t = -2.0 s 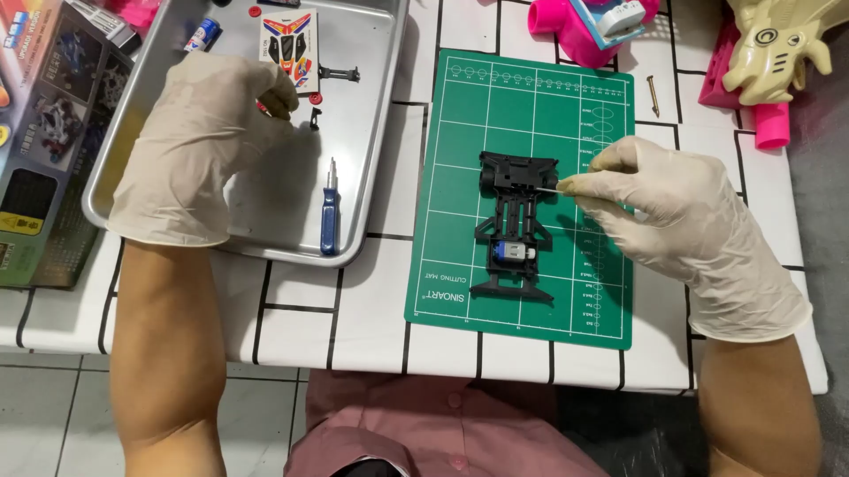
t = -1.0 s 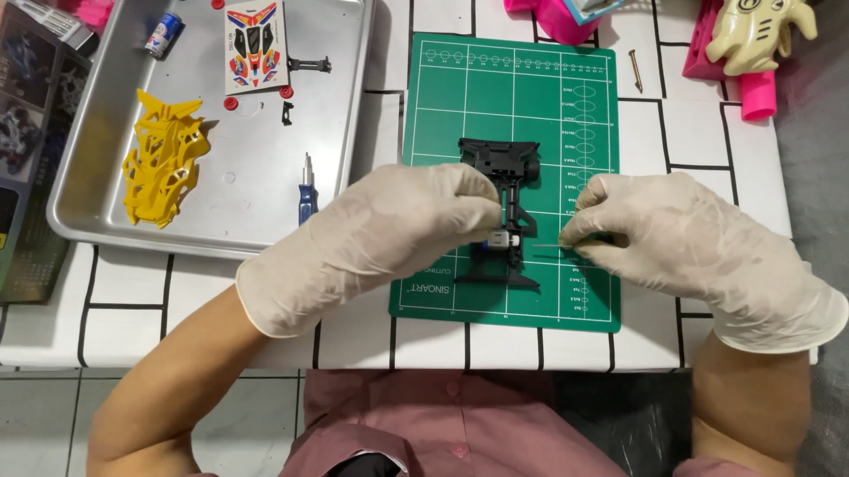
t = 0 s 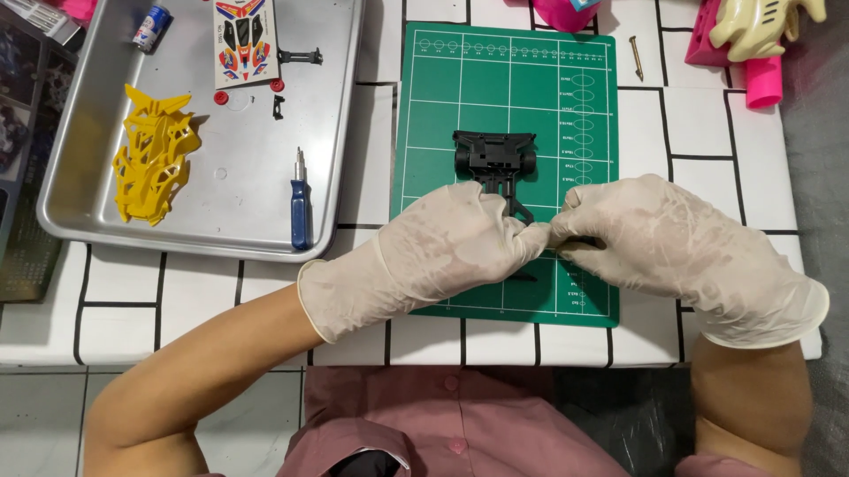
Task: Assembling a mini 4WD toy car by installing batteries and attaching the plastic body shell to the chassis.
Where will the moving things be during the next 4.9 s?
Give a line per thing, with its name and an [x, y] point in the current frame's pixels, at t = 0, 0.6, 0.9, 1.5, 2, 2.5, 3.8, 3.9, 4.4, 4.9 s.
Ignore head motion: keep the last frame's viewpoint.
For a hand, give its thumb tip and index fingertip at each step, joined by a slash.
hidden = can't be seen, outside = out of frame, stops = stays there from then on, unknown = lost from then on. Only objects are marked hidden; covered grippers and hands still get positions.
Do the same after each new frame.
metal axle with black wheel: [557, 244] [541, 253] [540, 251] [535, 238] [538, 243] [538, 244] hidden hidden hidden hidden
left hand: [509, 216]/[525, 225] [510, 242]/[486, 248] [508, 239]/[488, 250] [508, 246]/[505, 237] [507, 249]/[500, 239] [510, 242]/[497, 243] [515, 244]/[511, 240] [511, 244]/[509, 241] [506, 248]/[516, 236] [500, 248]/[509, 236]
right hand: [565, 252]/[548, 246] [561, 249]/[552, 253] [556, 246]/[550, 251] [564, 224]/[540, 218] [552, 240]/[542, 239] [557, 241]/[542, 241] [536, 236]/[523, 244] [535, 235]/[521, 243] [536, 238]/[522, 235] [531, 234]/[516, 235]

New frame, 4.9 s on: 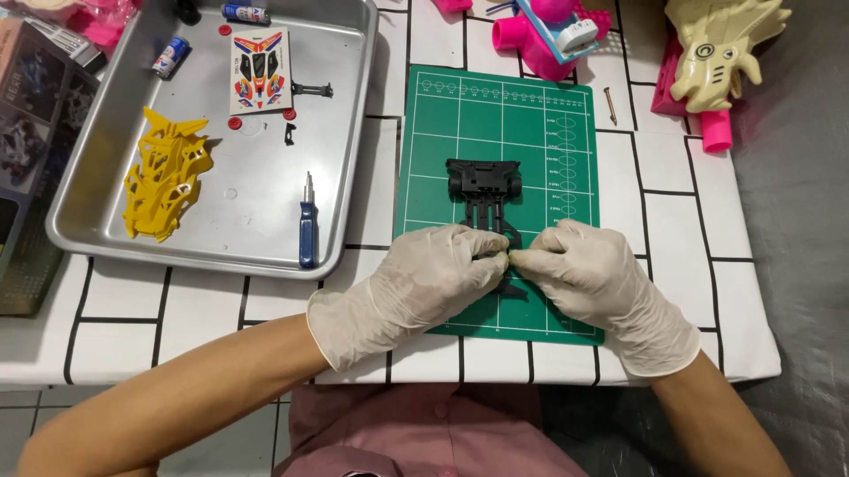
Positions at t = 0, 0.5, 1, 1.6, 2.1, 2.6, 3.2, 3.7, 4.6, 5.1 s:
black toy car chassis: [484, 219] [485, 218] [493, 216] [488, 202] [491, 198] [485, 200] stops
left hand: [496, 272]/[505, 261] [497, 276]/[506, 263] [493, 246]/[485, 202] [484, 241]/[467, 183] [505, 246]/[487, 200] [509, 259]/[494, 214] stops
right hand: [525, 259]/[512, 260] [519, 263]/[511, 260] [520, 254]/[512, 252] [518, 245]/[511, 241] [522, 243]/[512, 242] [517, 245]/[509, 247] [529, 257]/[523, 233] [526, 261]/[520, 238] [526, 256]/[518, 245] [519, 260]/[511, 242]

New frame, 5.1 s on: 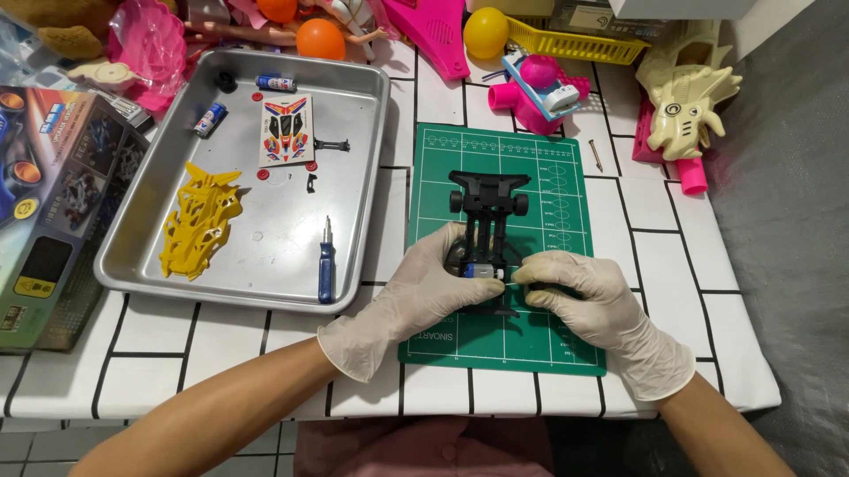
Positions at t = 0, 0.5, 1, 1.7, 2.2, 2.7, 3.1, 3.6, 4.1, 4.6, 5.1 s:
left hand: [511, 291]/[496, 251] [509, 289]/[495, 252] [509, 290]/[492, 252] [510, 289]/[493, 251] [509, 286]/[495, 245] [511, 288]/[492, 247] [507, 289]/[492, 248] [511, 288]/[495, 248] [511, 277]/[496, 240] [486, 257]/[499, 239] [510, 280]/[495, 239]

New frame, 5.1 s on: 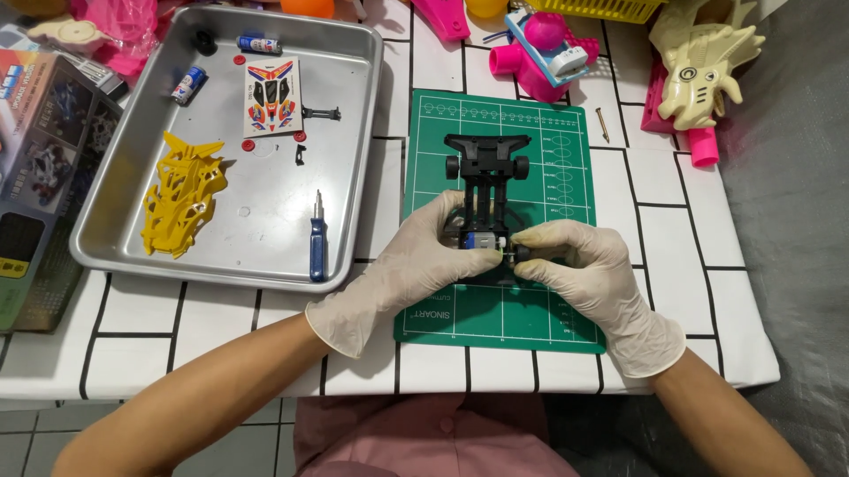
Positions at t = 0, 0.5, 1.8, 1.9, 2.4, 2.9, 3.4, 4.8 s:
black toy car chassis: [486, 205] [482, 211] [478, 209] [477, 208] [478, 192] [490, 176] [546, 147] [559, 147]
black toy wheel: [204, 42] [204, 42] [204, 42] [204, 42] [204, 42] [204, 42] hidden [502, 201]
left hand: [508, 256]/[493, 213] [506, 266]/[492, 225] [508, 265]/[492, 226] [508, 264]/[491, 224] [495, 222]/[493, 196] [487, 214]/[470, 171] [261, 30]/outside [495, 212]/[514, 176]
right hand: [516, 271]/[522, 238] [514, 279]/[519, 243] [510, 277]/[521, 237] [524, 267]/[537, 229] [515, 210]/[503, 162] [471, 208]/[470, 153] [531, 183]/[529, 135] [527, 185]/[545, 131]

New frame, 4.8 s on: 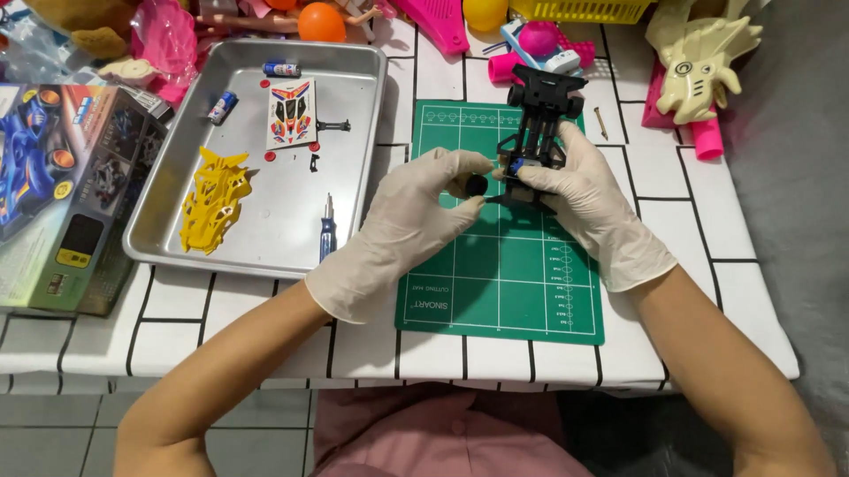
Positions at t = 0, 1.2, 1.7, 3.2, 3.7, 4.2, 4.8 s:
black toy car chassis: [535, 136] [520, 150] [520, 150] [518, 154] [517, 159] stops
left hand: [477, 199]/[491, 165] [476, 209]/[478, 176] [478, 209]/[477, 177] [480, 210]/[480, 178] [473, 213]/[475, 187] stops
right hand: [505, 173]/[523, 123] [490, 192]/[509, 120] [486, 196]/[508, 120] [486, 198]/[507, 126] [483, 200]/[508, 129] stops

